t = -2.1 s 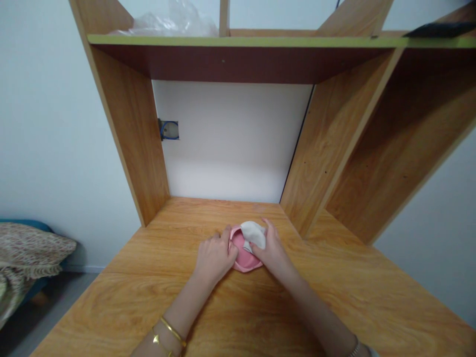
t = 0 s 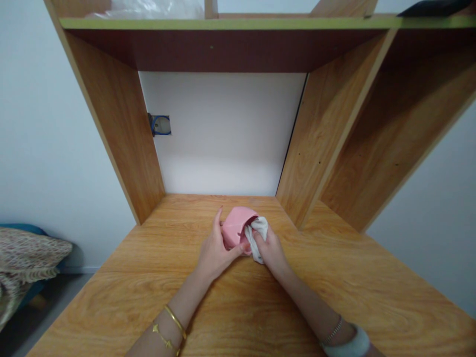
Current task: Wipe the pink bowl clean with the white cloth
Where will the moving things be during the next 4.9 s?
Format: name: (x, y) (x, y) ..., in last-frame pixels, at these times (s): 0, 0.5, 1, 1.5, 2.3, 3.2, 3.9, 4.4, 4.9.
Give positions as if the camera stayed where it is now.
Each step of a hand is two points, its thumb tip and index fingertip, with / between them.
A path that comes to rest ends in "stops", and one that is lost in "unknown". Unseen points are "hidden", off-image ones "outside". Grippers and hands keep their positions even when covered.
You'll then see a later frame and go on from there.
pink bowl: (240, 229) (241, 226) (238, 232) (242, 240) (244, 231) (247, 227) (240, 230) (238, 237) (238, 237)
left hand: (245, 244)/(220, 211) (249, 248)/(232, 225) (239, 248)/(224, 217) (243, 254)/(230, 222) (240, 239)/(226, 216) (254, 252)/(236, 227) (241, 249)/(225, 219) (240, 250)/(226, 216) (239, 247)/(223, 214)
right hand: (255, 231)/(251, 223) (252, 231)/(254, 221) (250, 232)/(260, 212) (251, 231)/(262, 211) (257, 229)/(261, 213) (254, 228)/(254, 223) (252, 229)/(259, 214) (247, 236)/(253, 216) (251, 236)/(253, 216)

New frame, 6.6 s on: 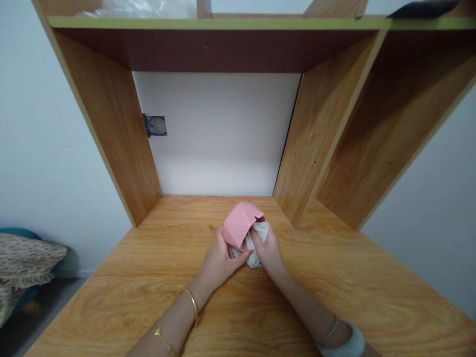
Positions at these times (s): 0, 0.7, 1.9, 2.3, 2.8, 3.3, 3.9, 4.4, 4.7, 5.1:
pink bowl: (242, 225) (238, 227) (234, 237) (235, 237) (243, 225) (242, 225) (239, 225) (239, 227) (237, 229) (234, 235)
left hand: (247, 252)/(229, 229) (237, 246)/(223, 218) (234, 245)/(219, 216) (234, 242)/(218, 215) (245, 246)/(218, 214) (249, 252)/(233, 232) (244, 249)/(230, 230) (240, 249)/(227, 227) (234, 248)/(220, 217) (230, 246)/(220, 215)
right hand: (251, 228)/(252, 217) (250, 229)/(260, 212) (247, 236)/(250, 217) (250, 237)/(249, 219) (255, 227)/(257, 214) (251, 227)/(253, 218) (249, 229)/(251, 218) (249, 229)/(254, 215) stops

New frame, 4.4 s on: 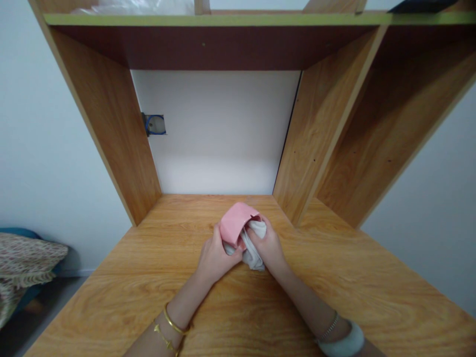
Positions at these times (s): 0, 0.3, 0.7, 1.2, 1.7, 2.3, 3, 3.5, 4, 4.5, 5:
pink bowl: (239, 225) (237, 227) (234, 233) (237, 235) (242, 223) (239, 226) (235, 241) (239, 228) (241, 224) (238, 229) (234, 233)
left hand: (240, 247)/(227, 226) (233, 247)/(220, 216) (230, 244)/(220, 213) (234, 241)/(222, 214) (250, 248)/(230, 227) (241, 249)/(228, 225) (230, 246)/(224, 219) (241, 243)/(223, 217) (247, 249)/(229, 226) (239, 247)/(226, 226) (231, 242)/(222, 229)
right hand: (248, 228)/(254, 214) (249, 229)/(257, 211) (247, 233)/(253, 212) (253, 232)/(256, 210) (255, 227)/(260, 211) (251, 228)/(262, 210) (246, 238)/(249, 213) (254, 230)/(259, 210) (252, 230)/(256, 213) (250, 229)/(260, 211) (247, 233)/(255, 212)

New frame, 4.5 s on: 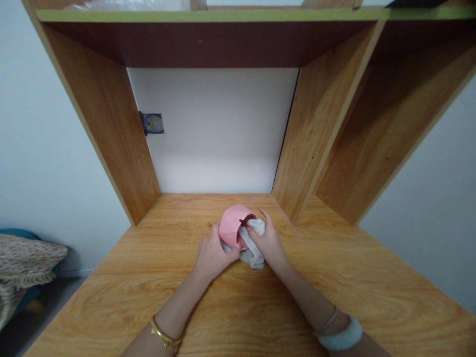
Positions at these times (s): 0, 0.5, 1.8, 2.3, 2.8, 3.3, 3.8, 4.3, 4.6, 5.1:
pink bowl: (237, 227) (233, 231) (228, 231) (229, 232) (229, 232) (229, 232) (229, 231) (229, 231) (229, 232) (235, 234)
left hand: (237, 245)/(225, 225) (230, 241)/(221, 228) (222, 232)/(217, 229) (223, 234)/(217, 229) (223, 234)/(217, 228) (223, 233)/(217, 228) (223, 234)/(217, 229) (224, 234)/(217, 228) (224, 234)/(218, 228) (236, 241)/(223, 224)
right hand: (249, 227)/(259, 209) (246, 232)/(254, 211) (270, 212)/(268, 223) (267, 214)/(267, 224) (266, 215)/(267, 225) (266, 216)/(261, 219) (265, 216)/(260, 219) (261, 216)/(258, 219) (241, 235)/(250, 216) (247, 233)/(250, 216)

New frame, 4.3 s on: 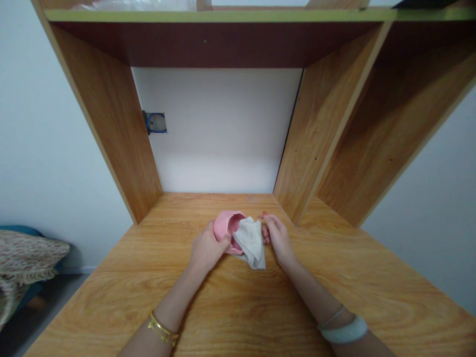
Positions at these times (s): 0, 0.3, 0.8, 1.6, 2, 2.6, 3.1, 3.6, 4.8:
pink bowl: (231, 231) (231, 232) (236, 234) (242, 223) (238, 230) (236, 237) (246, 217) (240, 222) (247, 219)
white cloth: (251, 241) (249, 245) (254, 249) (251, 249) (252, 250) (253, 251) (251, 247) (251, 251) (250, 251)
left hand: (225, 234)/(219, 228) (226, 234)/(219, 228) (237, 241)/(224, 223) (245, 245)/(229, 222) (241, 243)/(226, 222) (235, 238)/(224, 223) (246, 243)/(224, 214) (243, 243)/(228, 226) (247, 246)/(227, 214)
right hand: (263, 216)/(260, 220) (242, 235)/(252, 217) (248, 233)/(251, 216) (245, 226)/(263, 211) unknown

